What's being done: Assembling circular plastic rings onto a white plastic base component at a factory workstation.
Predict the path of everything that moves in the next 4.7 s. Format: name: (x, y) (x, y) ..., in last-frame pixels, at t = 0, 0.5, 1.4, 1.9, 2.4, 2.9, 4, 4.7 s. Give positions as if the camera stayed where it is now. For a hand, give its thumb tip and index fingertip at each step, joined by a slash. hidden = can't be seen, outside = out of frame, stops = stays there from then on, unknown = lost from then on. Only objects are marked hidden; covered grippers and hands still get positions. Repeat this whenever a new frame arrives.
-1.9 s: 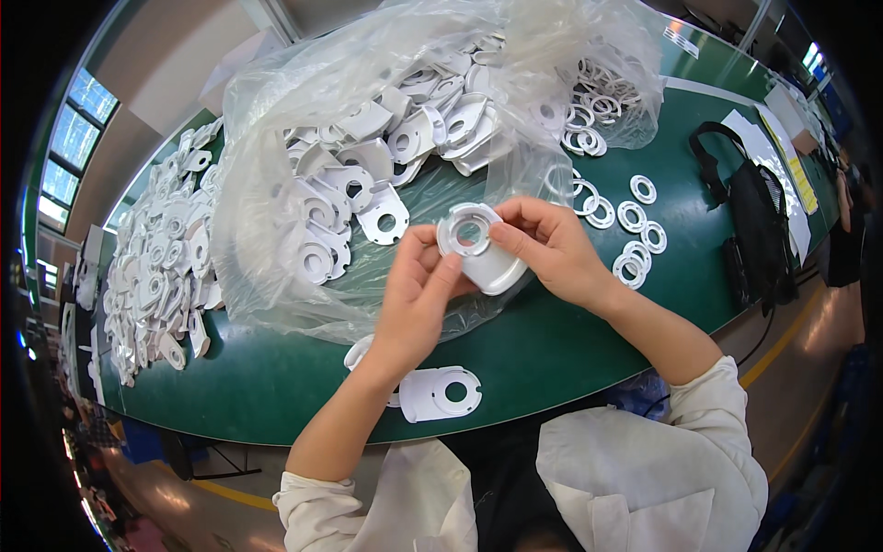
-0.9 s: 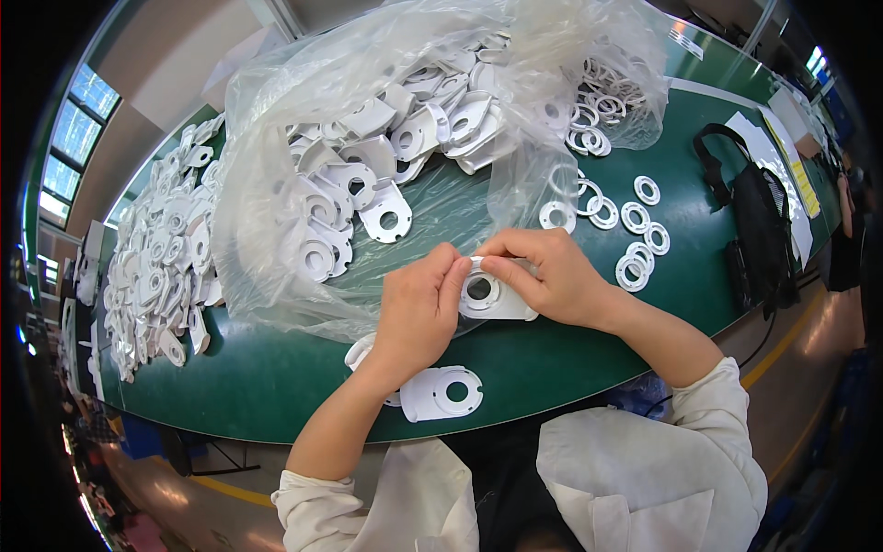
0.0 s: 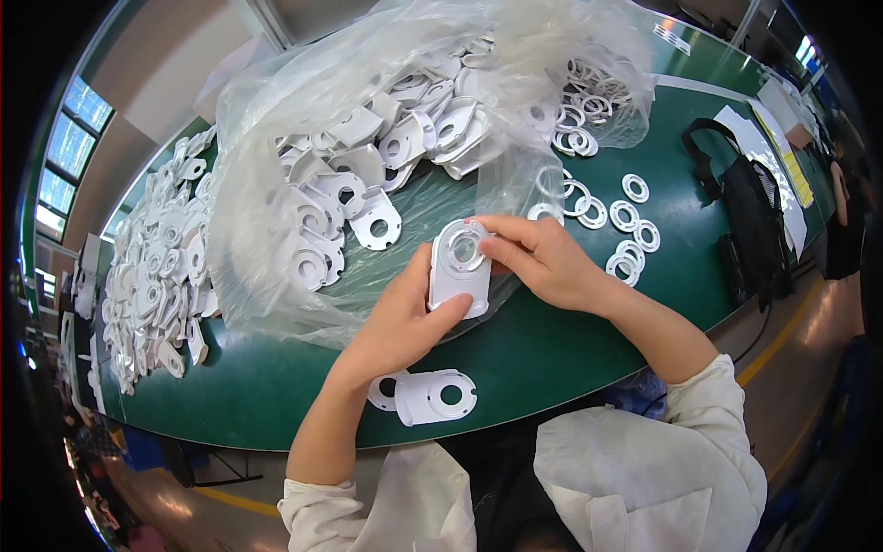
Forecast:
white plastic base: (341, 192) (341, 192) (404, 246) (423, 237) (468, 271) (457, 271) (470, 284) (470, 255)
thin white split ring: hidden hidden hidden (592, 149) (465, 224) (508, 196) (478, 265) (457, 234)
left hand: (467, 295)/(460, 255) (150, 246)/(148, 226) (402, 227)/(418, 241) (379, 218)/(425, 216) (467, 259)/(469, 234) (447, 248)/(462, 244) (479, 289)/(480, 257) (440, 249)/(446, 247)
right hand: (486, 248)/(464, 228) (598, 159)/(598, 138) (582, 160)/(591, 144) (598, 139)/(603, 140) (492, 232)/(489, 236) (534, 185)/(520, 186) (492, 241)/(480, 227) (494, 222)/(478, 230)

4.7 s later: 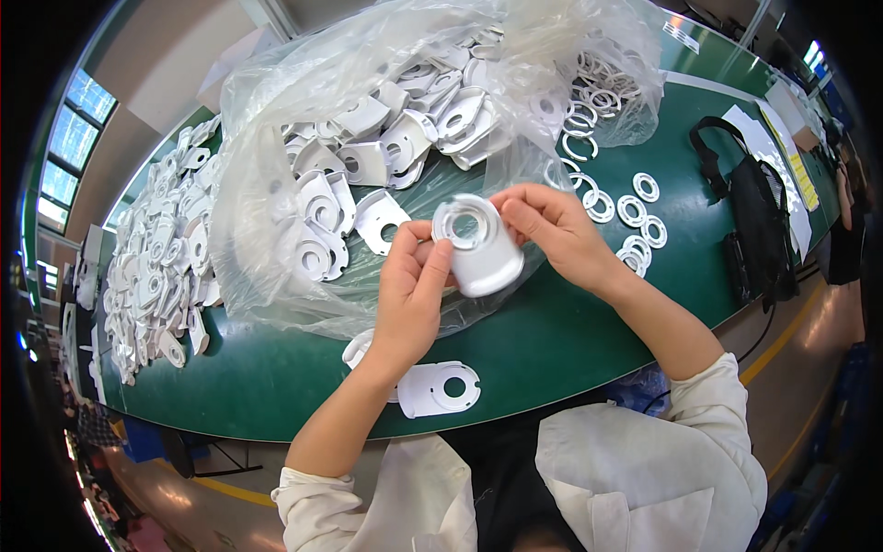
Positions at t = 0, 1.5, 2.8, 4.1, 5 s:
white plastic base: (477, 246) (484, 259) (422, 222) hidden hidden
white plastic base: (382, 222) (382, 222) (382, 222) (490, 269) (471, 261)
thin white split ring: (464, 224) (481, 243) (417, 195) hidden hidden
flat white plastic ring: (599, 206) (599, 206) hidden (487, 264) (466, 243)
left hand: (446, 238)/(452, 237) (495, 286)/(481, 263) (405, 234)/(411, 242) (444, 239)/(487, 234) (464, 252)/(475, 237)
right hand: (502, 212)/(486, 221) (490, 226)/(502, 241) (526, 209)/(505, 202) (496, 256)/(492, 239) (622, 130)/(615, 118)

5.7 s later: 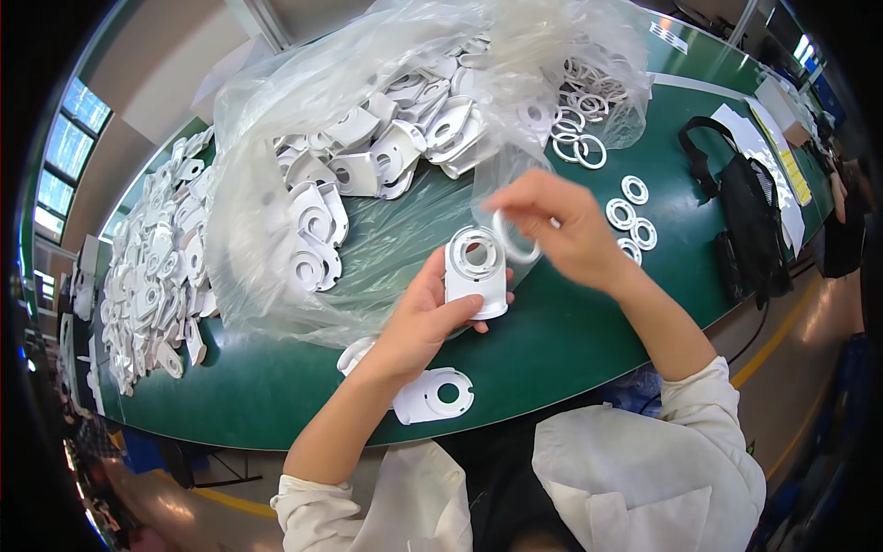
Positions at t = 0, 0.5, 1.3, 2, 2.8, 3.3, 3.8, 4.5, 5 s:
white plastic base: (475, 272) (481, 287) (472, 303) (485, 272) (477, 288) (484, 266) (454, 271) hidden hidden
flat white plastic ring: (476, 254) (485, 267) (477, 288) (472, 270) (460, 279) (483, 248) (460, 248) hidden hidden
thin white split ring: (517, 233) (487, 267) (479, 288) (472, 270) (460, 279) (483, 248) (460, 248) hidden hidden
left hand: (484, 299)/(481, 245) (486, 301)/(495, 260) (463, 276)/(459, 281) (446, 252)/(461, 258) (453, 258)/(448, 269) (489, 295)/(466, 264) (452, 291)/(450, 240) (300, 234)/(236, 213) (228, 242)/(196, 229)
right hand: (511, 212)/(496, 201) (486, 260)/(462, 250) (479, 264)/(478, 256) (482, 242)/(469, 243) (474, 257)/(471, 258) (477, 249)/(485, 245) (484, 240)/(479, 248) (586, 253)/(564, 210) (609, 271)/(597, 228)

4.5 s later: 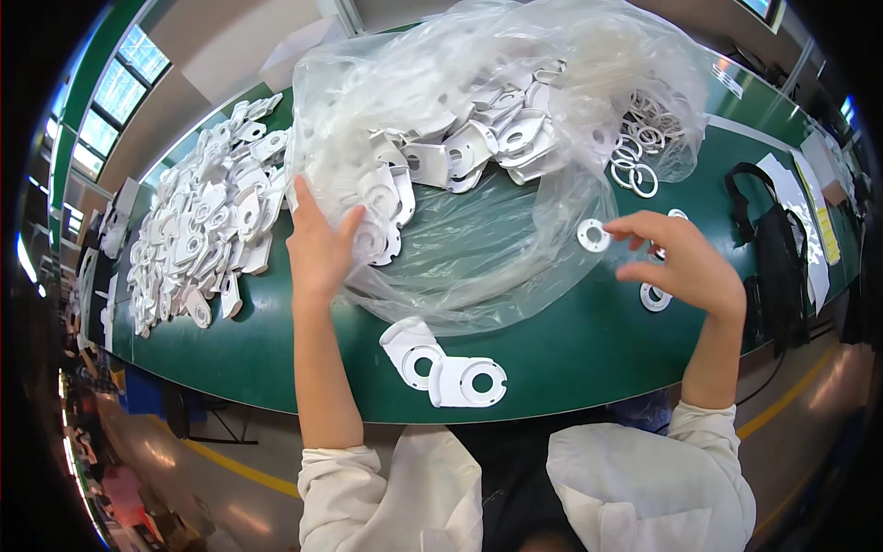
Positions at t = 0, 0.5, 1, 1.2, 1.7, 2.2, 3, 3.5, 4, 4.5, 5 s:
white plastic base: hidden (417, 214) (419, 226) (413, 218) (491, 267) (488, 263) (493, 255) (507, 262) (515, 274) (512, 279) (515, 295)
flat white plastic ring: (595, 235) (595, 235) (592, 227) (630, 172) (499, 241) (502, 241) (501, 234) (516, 241) (525, 252) (524, 258) (528, 275)
thin white split ring: (643, 179) (643, 179) (643, 179) (643, 179) (643, 179) (640, 180) (621, 205) (574, 202) (528, 252) (525, 259) (527, 276)
left hand: (358, 212)/(298, 181) (285, 206)/(253, 189) (409, 241)/(437, 212) (413, 225)/(416, 207) (488, 240)/(499, 227) (495, 243)/(502, 237) (500, 264)/(504, 232) (515, 282)/(518, 239) (515, 290)/(524, 243) (519, 281)/(525, 250) (512, 268)/(509, 269)
right hand: (627, 272)/(613, 229) (643, 294)/(638, 251) (591, 242)/(587, 212) (622, 193)/(626, 173) (517, 284)/(498, 247) (642, 173)/(645, 155) (627, 200)/(628, 186) (595, 189)/(596, 165) (544, 241)/(553, 225) (539, 248)/(549, 239) (530, 258)/(530, 255)

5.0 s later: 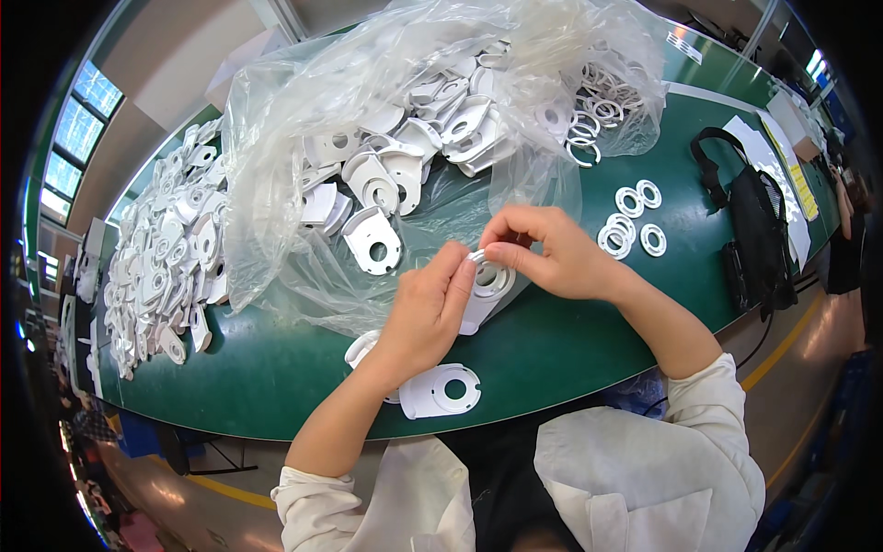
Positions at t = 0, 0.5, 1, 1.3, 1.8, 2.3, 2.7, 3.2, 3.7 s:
white plastic base: (481, 293) (493, 251) (502, 280) (497, 279) (493, 260) (484, 256) (475, 251) (487, 268) (467, 264)
flat white plastic ring: (487, 275) (479, 233) (487, 273) (484, 272) (494, 242) (486, 237) (478, 230) (495, 247) (474, 243)
thin white split ring: (488, 275) (477, 232) (486, 273) (483, 272) (494, 242) (486, 237) (477, 230) (494, 247) (474, 243)
left hand: (473, 267)/(470, 267) (464, 248)/(471, 240) (467, 263)/(472, 273) (465, 257)/(464, 260) (493, 285)/(468, 254) (488, 279)/(469, 235) (477, 274)/(462, 228) (487, 294)/(477, 234) (465, 285)/(463, 237)
right hand: (491, 254)/(491, 251) (500, 219)/(485, 220) (489, 255)/(477, 247) (487, 246)/(481, 244) (484, 242)/(499, 233) (490, 229)/(499, 233) (491, 244)/(495, 230) (486, 241)/(519, 252) (494, 239)/(493, 245)

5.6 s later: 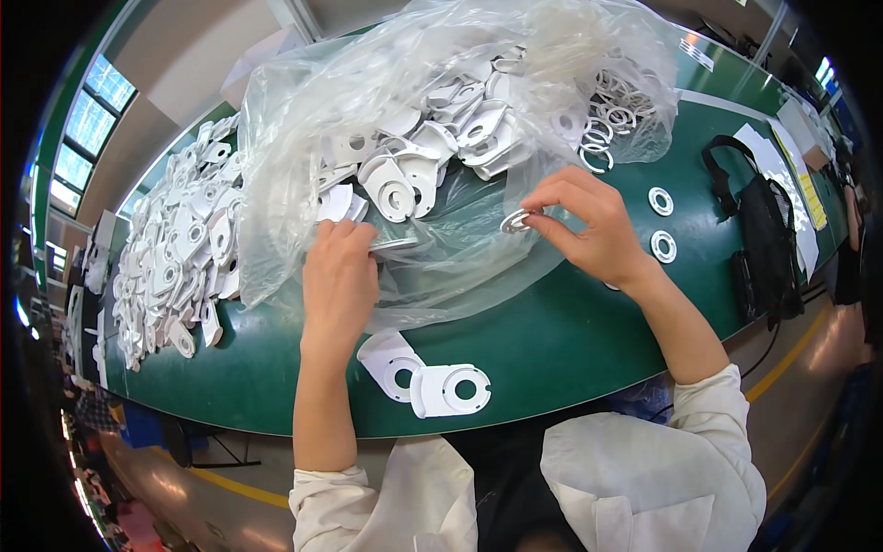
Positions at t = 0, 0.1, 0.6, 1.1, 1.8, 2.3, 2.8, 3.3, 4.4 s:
white plastic base: (386, 246) (373, 244) (495, 278) (475, 272) (482, 263) (485, 271) (496, 290) (496, 269) (490, 254)
flat white plastic ring: (517, 221) (519, 220) (508, 259) (475, 252) (481, 244) (489, 252) (508, 274) (492, 248) (491, 233)
thin white split ring: (596, 159) (596, 159) (596, 159) (599, 171) (495, 233) (490, 250) (508, 273) (492, 248) (491, 233)
left hand: (367, 257)/(369, 237) (366, 247)/(361, 241) (482, 259)/(498, 255) (468, 251)/(482, 247) (469, 281)/(486, 238) (483, 273)/(494, 243) (507, 287)/(503, 265) (472, 254)/(479, 252) (506, 281)/(475, 243)
right hand: (535, 221)/(533, 204) (536, 219)/(534, 204) (509, 247)/(505, 223) (594, 176)/(602, 173) (528, 261)/(516, 252) (535, 268)/(514, 259) (514, 254)/(501, 244) (511, 227)/(498, 225) (512, 222)/(512, 224)

